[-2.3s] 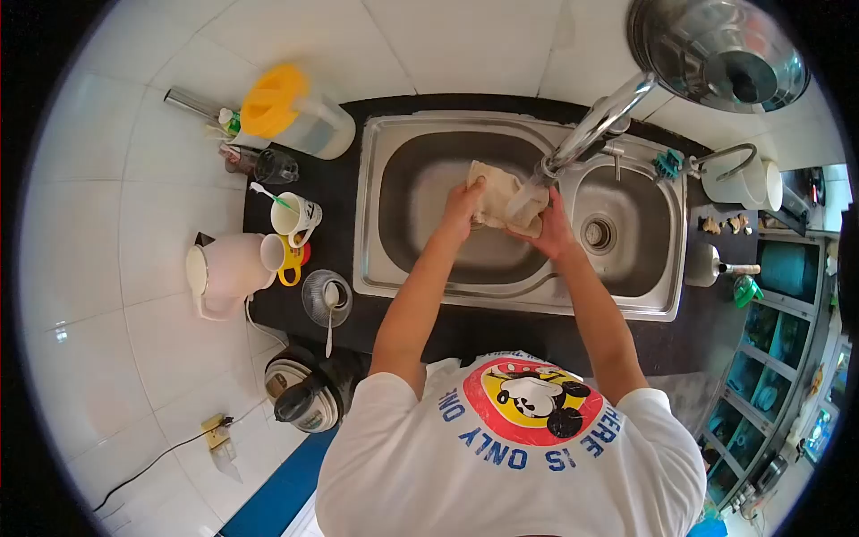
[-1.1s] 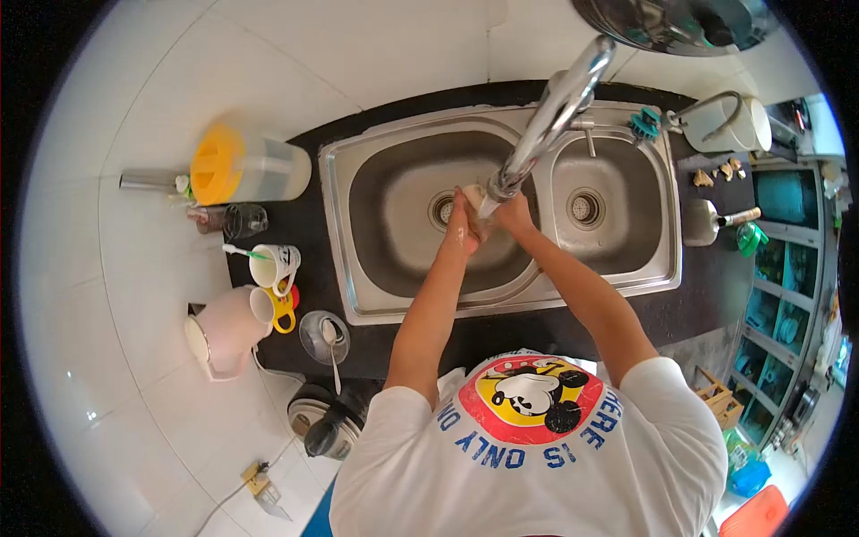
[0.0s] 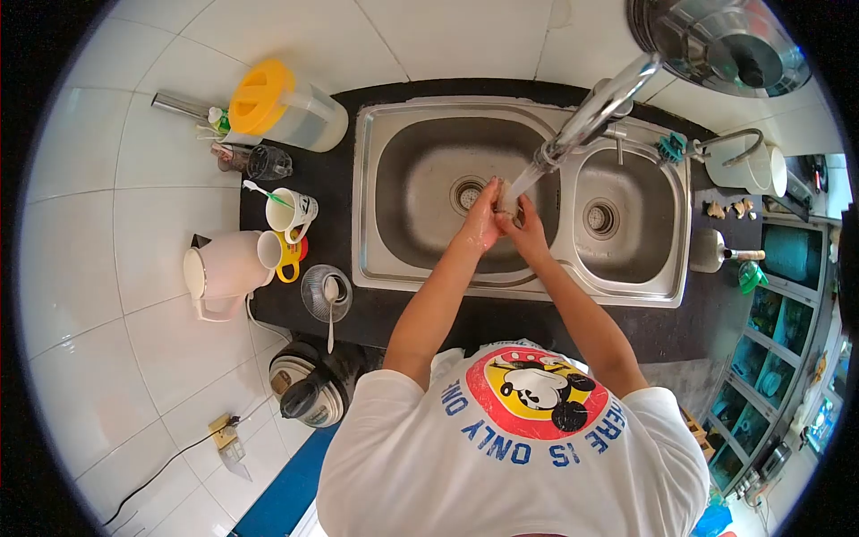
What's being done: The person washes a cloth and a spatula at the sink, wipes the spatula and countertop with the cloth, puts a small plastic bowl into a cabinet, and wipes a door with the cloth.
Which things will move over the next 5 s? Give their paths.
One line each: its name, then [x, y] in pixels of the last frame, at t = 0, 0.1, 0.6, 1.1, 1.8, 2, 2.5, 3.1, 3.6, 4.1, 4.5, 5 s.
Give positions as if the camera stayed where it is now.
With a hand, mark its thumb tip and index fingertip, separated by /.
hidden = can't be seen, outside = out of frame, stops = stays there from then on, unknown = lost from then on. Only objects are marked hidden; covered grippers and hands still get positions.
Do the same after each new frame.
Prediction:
beige dish cloth: [505, 205] [505, 208] [513, 214] [512, 203] [506, 206] [499, 194] [493, 203] [512, 201] [518, 204] [518, 215] [482, 217] [503, 205]
left hand: [491, 183]/[512, 192] [493, 186]/[512, 192] [500, 215]/[501, 198] [459, 184]/[459, 180] [472, 206]/[472, 206] [474, 178]/[490, 181] [483, 188]/[504, 196] [511, 189]/[511, 189] [509, 200]/[508, 189] [516, 230]/[521, 223] [477, 194]/[483, 190] [523, 191]/[526, 175]
right hand: [500, 218]/[515, 195] [503, 217]/[515, 196] [537, 184]/[522, 190] [569, 168]/[560, 164] [530, 200]/[531, 185] [515, 194]/[514, 177] [485, 201]/[491, 204] [542, 197]/[544, 189] [613, 153]/[606, 157] [520, 193]/[492, 202] [485, 221]/[475, 214] [480, 223]/[480, 214]

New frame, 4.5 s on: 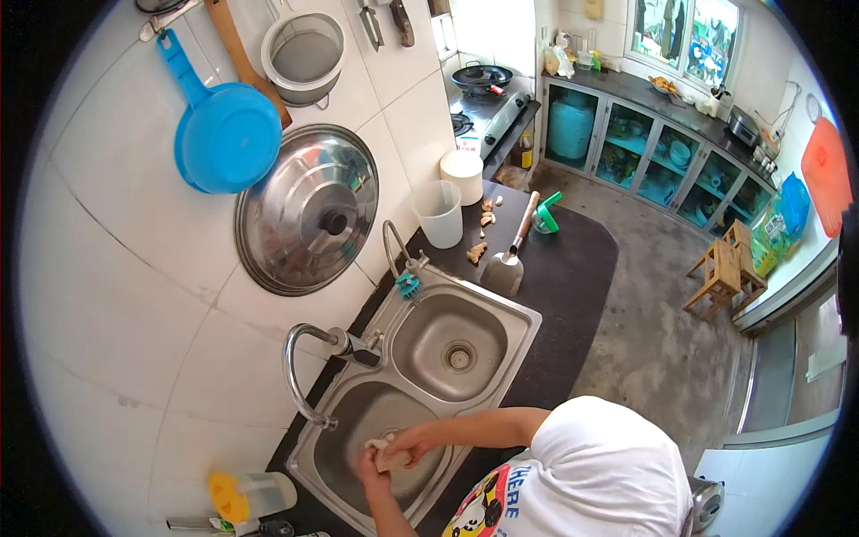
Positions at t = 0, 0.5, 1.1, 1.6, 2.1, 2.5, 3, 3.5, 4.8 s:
beige dish cloth: [387, 455] [376, 443] [383, 448] [397, 454] [402, 464] [423, 459] [413, 468] [433, 464] [465, 454]
left hand: [372, 448]/[374, 442] [368, 429]/[362, 420] [370, 436]/[372, 431] [383, 450]/[385, 444] [380, 460]/[375, 451] [408, 456]/[405, 442] [390, 468]/[401, 458] [403, 458]/[409, 446] [437, 449]/[444, 439]
right hand: [383, 458]/[381, 458] [381, 462]/[379, 457] [400, 460]/[399, 453] [410, 461]/[410, 457] [404, 460]/[399, 453] [422, 450]/[420, 452] [440, 459]/[432, 452] [543, 228]/[542, 227] [552, 179]/[540, 175]

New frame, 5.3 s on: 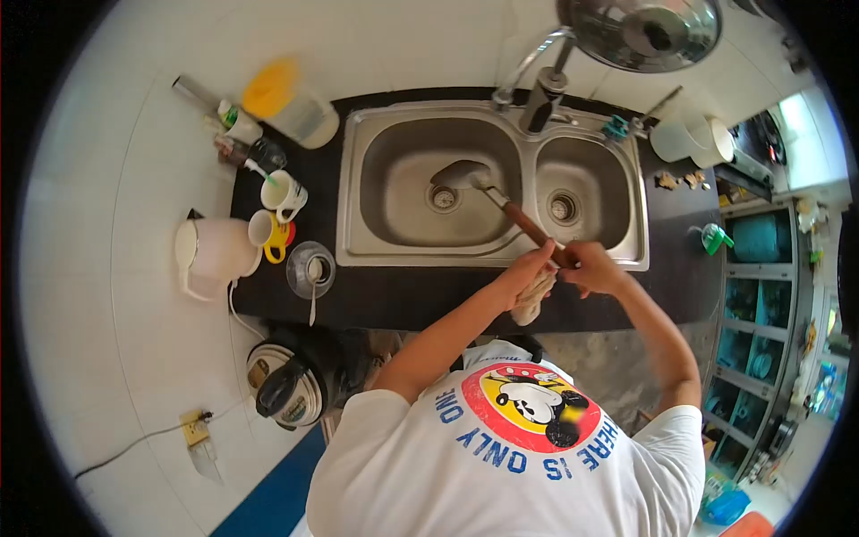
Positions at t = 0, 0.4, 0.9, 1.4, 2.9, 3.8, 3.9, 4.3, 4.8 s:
beige dish cloth: [530, 298] [528, 255] [537, 241] [530, 237] [531, 247] stops
metal spatula with wooden handle: [497, 199] [470, 196] [482, 186] [492, 183] stops
left hand: [551, 249]/[557, 261] [531, 209]/[540, 220] [540, 195]/[546, 207] [535, 191]/[542, 205] [535, 201]/[544, 216] [538, 201]/[548, 215] [537, 202]/[548, 215] [535, 194]/[547, 208] [539, 202]/[549, 215]
right hand: [570, 273]/[570, 265] [587, 138]/[588, 111] [566, 158]/[560, 127] [564, 160]/[561, 126] [565, 164]/[564, 133] [564, 138]/[558, 143] stops

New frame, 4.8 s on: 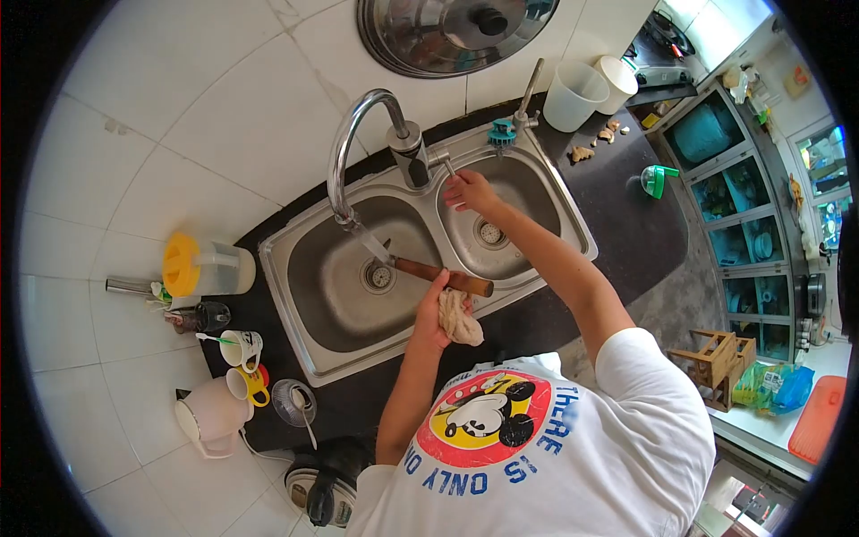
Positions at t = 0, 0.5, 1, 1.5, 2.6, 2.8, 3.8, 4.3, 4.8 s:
beige dish cloth: [458, 318] [461, 316] [464, 320] [473, 328] [458, 323] [459, 325] [465, 332] [463, 329] [471, 332]
left hand: [444, 273]/[460, 279] [447, 271]/[461, 277] [451, 275]/[466, 281] [466, 281]/[476, 289] [448, 277]/[458, 282] [448, 279]/[457, 281] [457, 287]/[467, 285] [451, 282]/[462, 284] [460, 282]/[475, 284]
right hand: [453, 177]/[447, 185] [455, 180]/[447, 187] [452, 179]/[447, 187] [452, 178]/[446, 184] [452, 177]/[448, 187] [452, 177]/[449, 187] [452, 177]/[448, 188] [446, 157]/[441, 171] [451, 269]/[456, 273]

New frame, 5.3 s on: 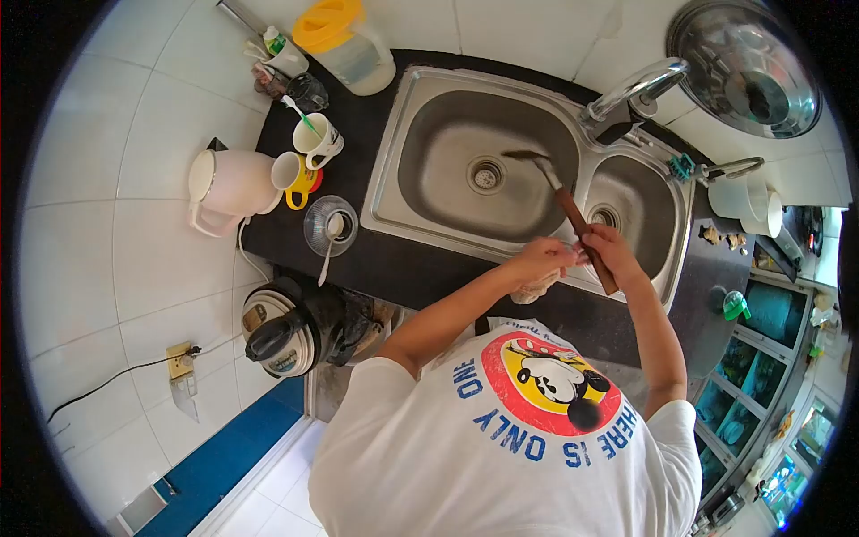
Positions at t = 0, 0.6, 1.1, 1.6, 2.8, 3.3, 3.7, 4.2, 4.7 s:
beige dish cloth: [533, 287] [531, 283] [530, 278] [538, 289] hidden [526, 265] [553, 271] [559, 269] [563, 265]
metal spatula with wooden handle: [560, 192] [565, 197] [560, 188] [542, 191] [531, 198] [514, 163] [548, 173] [559, 168] [563, 165]
left hand: [575, 257]/[572, 265] [569, 252]/[569, 264] [571, 245]/[570, 256] [580, 258]/[581, 237] [557, 243]/[550, 212] [547, 223]/[546, 221] [577, 231]/[576, 232] [587, 226]/[585, 226] [589, 223]/[587, 223]
right hand: [584, 236]/[577, 235] [580, 263]/[581, 251] [573, 258]/[576, 241] [572, 268]/[573, 238] [546, 253]/[546, 221] [652, 159]/[666, 135] [642, 170]/[642, 141] [637, 176]/[640, 144] [636, 178]/[639, 145]

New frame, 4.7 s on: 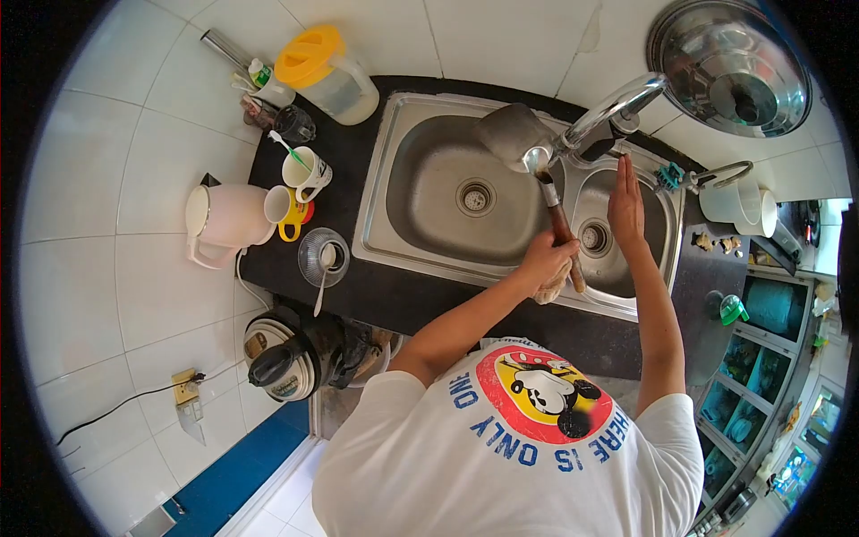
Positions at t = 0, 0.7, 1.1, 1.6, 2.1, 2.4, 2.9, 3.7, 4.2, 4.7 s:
beige dish cloth: [550, 287] [551, 283] [552, 284] [552, 283] [552, 284] [554, 289] [556, 286] [535, 284] [527, 310] [516, 334]
metal spatula with wooden handle: [546, 187] [546, 184] [548, 186] [547, 184] [546, 185] [547, 190] [534, 207] [513, 204] [506, 220] [471, 254]
left hand: [575, 244]/[573, 244] [576, 241]/[575, 241] [578, 242]/[576, 242] [575, 241]/[573, 240] [576, 240]/[574, 240] [578, 245]/[575, 244] [574, 241]/[578, 248] [550, 240]/[572, 239] [557, 274]/[556, 270] [535, 291]/[535, 288]
right hand: [622, 194]/[624, 160] [617, 193]/[629, 167] [621, 179]/[613, 183] [621, 178]/[612, 182] [622, 178]/[613, 181] [622, 179]/[614, 182] [626, 167]/[616, 169] [577, 280]/[576, 262] [559, 294]/[564, 282] [511, 338]/[533, 313]

